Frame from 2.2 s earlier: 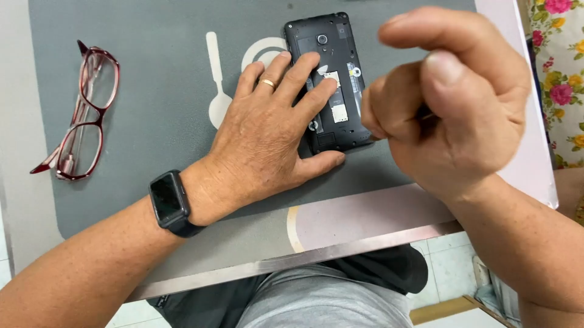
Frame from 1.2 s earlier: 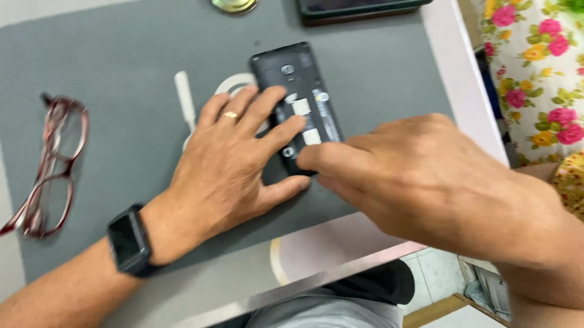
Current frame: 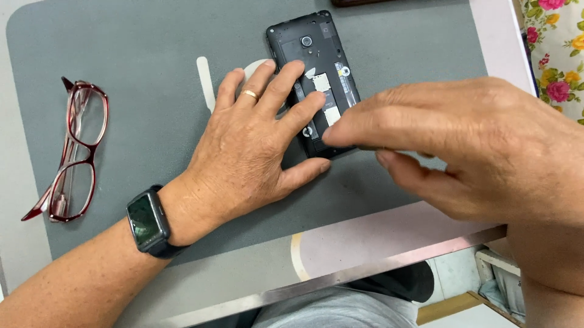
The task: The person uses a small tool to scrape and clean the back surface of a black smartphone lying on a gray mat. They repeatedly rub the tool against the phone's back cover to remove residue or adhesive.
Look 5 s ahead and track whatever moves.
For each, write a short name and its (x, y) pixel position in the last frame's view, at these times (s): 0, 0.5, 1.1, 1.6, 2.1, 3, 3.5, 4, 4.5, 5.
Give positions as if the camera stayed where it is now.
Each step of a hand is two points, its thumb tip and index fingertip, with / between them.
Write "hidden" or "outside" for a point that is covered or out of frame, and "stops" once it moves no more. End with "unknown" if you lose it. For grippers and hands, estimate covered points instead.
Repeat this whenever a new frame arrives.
small brass screwdriver: hidden (370, 140) (383, 138) (395, 137) hidden hidden (397, 146) (399, 139) (402, 133) (404, 127)
right hand: (394, 142)/(338, 138) (377, 135)/(349, 118) (387, 134)/(343, 130) (347, 125)/(344, 108) (379, 136)/(345, 121) (389, 137)/(337, 137) (391, 139)/(342, 115) (352, 133)/(342, 100) (363, 125)/(357, 107) (355, 136)/(359, 84)

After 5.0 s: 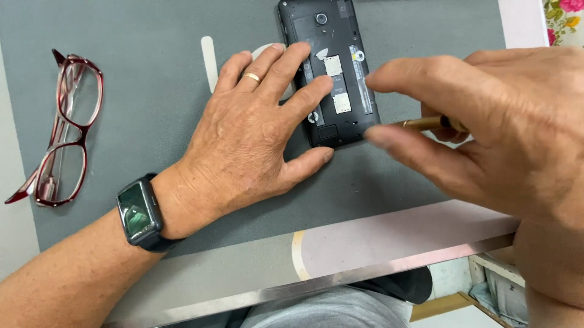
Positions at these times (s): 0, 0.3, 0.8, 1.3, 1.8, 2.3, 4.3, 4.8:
small brass screwdriver: (423, 124) (376, 138) (422, 121) (420, 123) (419, 124) (418, 125) (410, 110) (408, 117)
right hand: (369, 131)/(378, 73) (403, 120)/(357, 116) (364, 117)/(362, 77) (360, 118)/(369, 89) (423, 134)/(352, 134) (371, 116)/(371, 88) (388, 113)/(344, 80) (384, 111)/(346, 85)

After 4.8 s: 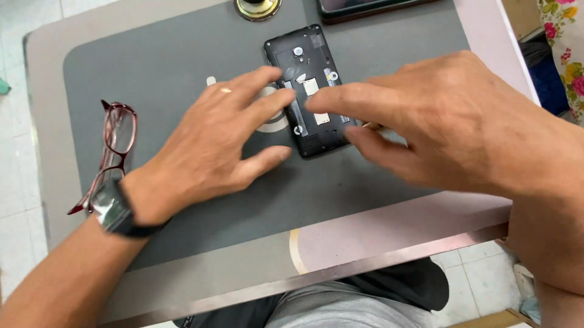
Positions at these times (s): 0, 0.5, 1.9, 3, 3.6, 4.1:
small brass screwdriver: (372, 126) (344, 134) hidden hidden hidden hidden
left hand: (285, 153)/(290, 94) (284, 114)/(302, 94) (280, 133)/(300, 89) (278, 126)/(297, 95) stops
right hand: (355, 123)/(318, 107) (367, 130)/(313, 120) (346, 115)/(328, 117) (346, 116)/(312, 111) (341, 124)/(321, 113) (338, 119)/(328, 106)

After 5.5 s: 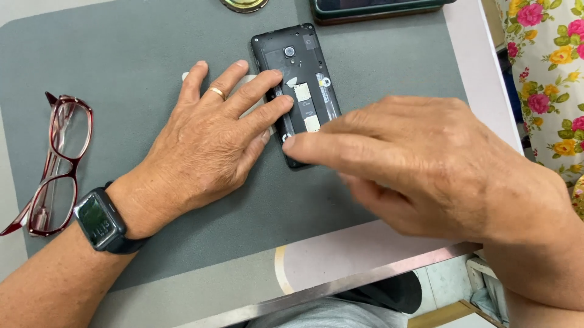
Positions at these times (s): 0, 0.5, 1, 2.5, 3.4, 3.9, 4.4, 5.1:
small brass screwdriver: hidden hidden (379, 146) (361, 153) (353, 152) (352, 152) (350, 153) (379, 149)
right hand: (358, 153)/(300, 150) (340, 142)/(312, 140) (333, 148)/(342, 120) (352, 155)/(323, 130) (351, 145)/(318, 129) (359, 157)/(305, 145) (348, 149)/(318, 136) (331, 143)/(334, 123)

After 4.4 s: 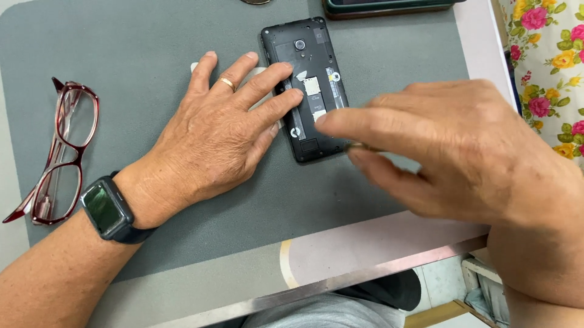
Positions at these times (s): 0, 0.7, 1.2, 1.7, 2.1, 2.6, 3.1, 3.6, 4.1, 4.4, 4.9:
small brass screwdriver: (361, 147) (391, 143) hidden hidden hidden hidden hidden hidden (386, 144) (380, 145) (369, 145)
right hand: (360, 143)/(331, 129) (342, 137)/(346, 117) (382, 152)/(318, 148) (362, 152)/(324, 146) (361, 141)/(337, 124) (372, 140)/(330, 138) (376, 144)/(328, 144) (360, 149)/(339, 133) (352, 140)/(350, 118) (357, 162)/(325, 144) (352, 145)/(333, 114)

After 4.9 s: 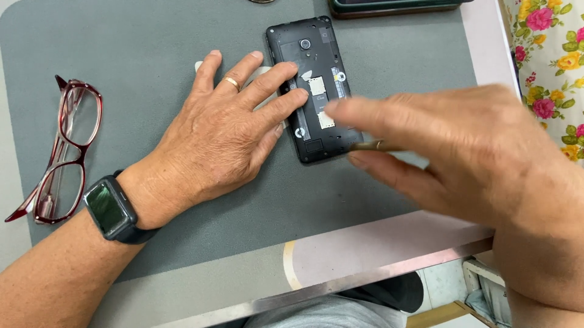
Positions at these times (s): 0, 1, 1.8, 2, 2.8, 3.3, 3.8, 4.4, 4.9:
small brass screwdriver: (376, 146) (382, 146) (354, 149) (360, 142) (373, 142) (373, 140) hidden hidden hidden
right hand: (358, 146)/(340, 114) (378, 140)/(341, 106) (384, 135)/(350, 139) (364, 123)/(389, 135) (356, 138)/(357, 124) (376, 129)/(350, 111) (374, 134)/(345, 136) (382, 151)/(328, 152) (358, 135)/(347, 123)

